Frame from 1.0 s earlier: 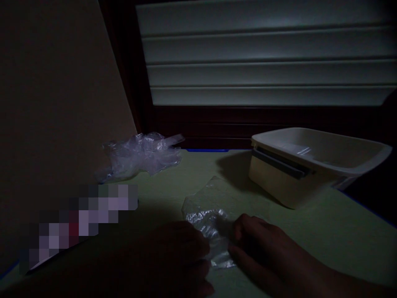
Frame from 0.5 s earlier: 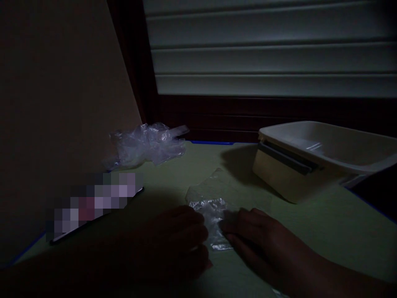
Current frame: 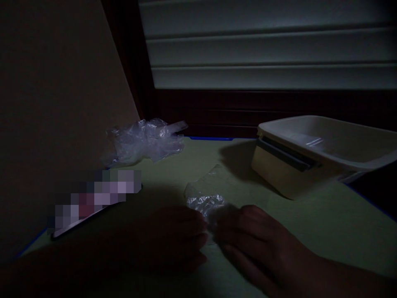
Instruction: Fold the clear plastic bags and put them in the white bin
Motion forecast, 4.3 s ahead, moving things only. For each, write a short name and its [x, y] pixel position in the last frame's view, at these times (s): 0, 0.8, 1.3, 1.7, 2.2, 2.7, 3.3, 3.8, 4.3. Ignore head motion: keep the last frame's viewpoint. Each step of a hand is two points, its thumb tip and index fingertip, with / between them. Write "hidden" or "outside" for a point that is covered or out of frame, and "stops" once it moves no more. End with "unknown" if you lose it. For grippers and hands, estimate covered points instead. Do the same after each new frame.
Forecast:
clear plastic bag: [214, 209] [214, 207] [219, 217] [213, 219] [211, 221] [212, 212] [214, 209] [215, 209] [220, 205]
left hand: [209, 253]/[206, 241] [208, 239]/[205, 238] [202, 226]/[202, 222] [208, 245]/[204, 239] [205, 241]/[196, 242] [207, 251]/[199, 245] [208, 266]/[199, 261] [206, 247]/[204, 237] [211, 237]/[200, 234]
right hand: [228, 245]/[214, 244] [227, 255]/[210, 247] [237, 211]/[235, 224] [234, 224]/[226, 235] [239, 241]/[220, 231] [231, 223]/[228, 231] [225, 221]/[232, 226] [227, 223]/[233, 227] [257, 226]/[249, 218]

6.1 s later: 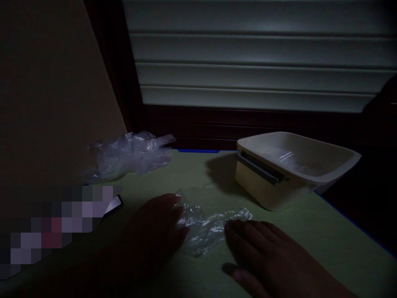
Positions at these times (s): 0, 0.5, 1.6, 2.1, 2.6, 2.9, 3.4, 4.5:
clear plastic bag: [208, 222] [205, 244] [217, 256] [217, 255] [219, 252] [218, 249] [219, 251] [218, 256]
left hand: [183, 228]/[184, 212] [187, 255]/[185, 235] [195, 262]/[195, 250] [186, 240]/[195, 230] [181, 227]/[187, 204] [182, 220]/[181, 199] [185, 218]/[186, 214] [183, 222]/[185, 226]
right hand: [231, 270]/[222, 236] [242, 237]/[225, 223] [232, 208]/[227, 206] [231, 207]/[227, 205] [235, 203]/[231, 207] [237, 204]/[235, 200] [238, 204]/[236, 199] [234, 212]/[236, 218]

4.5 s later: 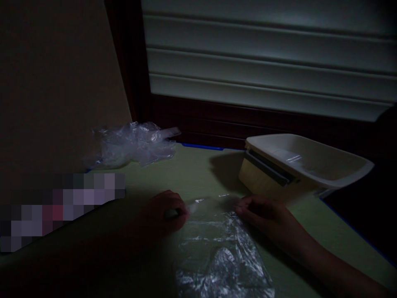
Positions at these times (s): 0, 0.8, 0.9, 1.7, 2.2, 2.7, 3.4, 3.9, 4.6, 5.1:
clear plastic bag: [218, 250] [215, 259] [214, 258] [215, 258] [213, 270] [213, 269] [213, 267] [212, 258] [211, 258] [215, 263]
left hand: [184, 214]/[186, 218] [181, 216]/[187, 222] [180, 217]/[187, 222] [186, 234]/[194, 236] [183, 229]/[185, 235] [179, 228]/[186, 234] [178, 224]/[188, 234] [187, 219]/[186, 223] [184, 222]/[185, 222] [185, 223]/[187, 234]
right hand: [237, 209]/[238, 215] [241, 219]/[239, 225] [244, 222]/[238, 228] [248, 228]/[231, 230] [221, 229]/[204, 221] unknown

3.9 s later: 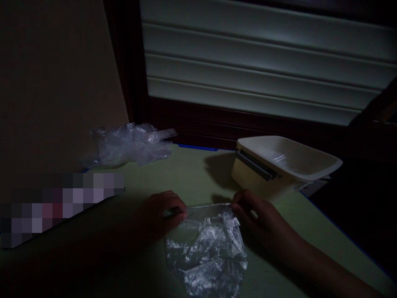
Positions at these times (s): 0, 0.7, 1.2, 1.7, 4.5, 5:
clear plastic bag: [207, 247] [206, 247] [210, 251] [213, 254] [209, 245] [206, 242]
left hand: [183, 213]/[183, 217] [181, 217]/[182, 216] [182, 216]/[184, 227] [187, 234]/[191, 231] [190, 252]/[191, 247] [194, 252]/[189, 240]
right hand: [233, 206]/[233, 210] [227, 221]/[230, 218] [239, 223]/[233, 226] [236, 231]/[230, 229] [230, 248]/[220, 229] [232, 292]/[214, 225]

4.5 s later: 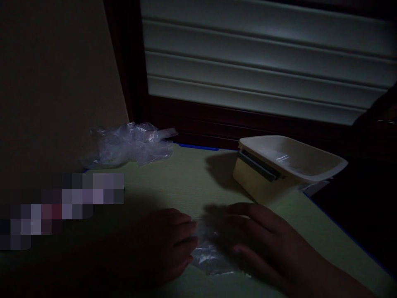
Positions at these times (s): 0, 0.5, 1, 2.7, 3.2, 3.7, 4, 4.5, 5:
clear plastic bag: [211, 247] [208, 244] [214, 246] [211, 233] [210, 238] [212, 237] [211, 235] [203, 237] [211, 239]
left hand: [191, 254]/[192, 249] [195, 255]/[190, 242] [186, 233]/[178, 238] [189, 229]/[192, 220] [184, 231]/[193, 232] [184, 236]/[192, 244] [187, 231]/[193, 236] [192, 232]/[195, 237] [188, 237]/[195, 239]
right hand: [233, 251]/[222, 231] [235, 296]/[216, 227] [256, 264]/[233, 229] [229, 226]/[229, 226] [232, 231]/[231, 233] [248, 231]/[229, 236] [246, 229]/[226, 227] [209, 263]/[196, 232] [246, 267]/[229, 238]

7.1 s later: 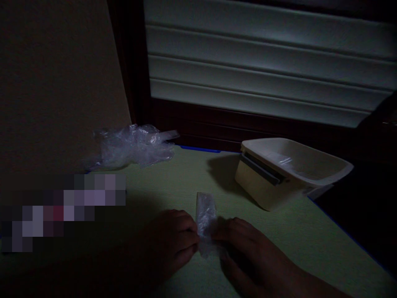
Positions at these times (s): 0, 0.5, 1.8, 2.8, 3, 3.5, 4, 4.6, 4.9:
clear plastic bag: [207, 225] [207, 227] [207, 229] [214, 227] [214, 227] [213, 226] [212, 229] [214, 235] [213, 244]
left hand: [196, 242]/[201, 249] [199, 248]/[200, 252] [198, 243]/[199, 247] [204, 245]/[210, 248] [203, 244]/[208, 249] [201, 243]/[209, 247] [201, 250]/[213, 245] [201, 240]/[204, 246] [199, 241]/[205, 240]
right hand: [227, 254]/[209, 246] [217, 250]/[211, 258] [218, 247]/[213, 254] [222, 247]/[217, 251] [224, 245]/[221, 251] [229, 255]/[217, 254] [230, 251]/[218, 254] [220, 251]/[212, 256] [217, 246]/[213, 248]

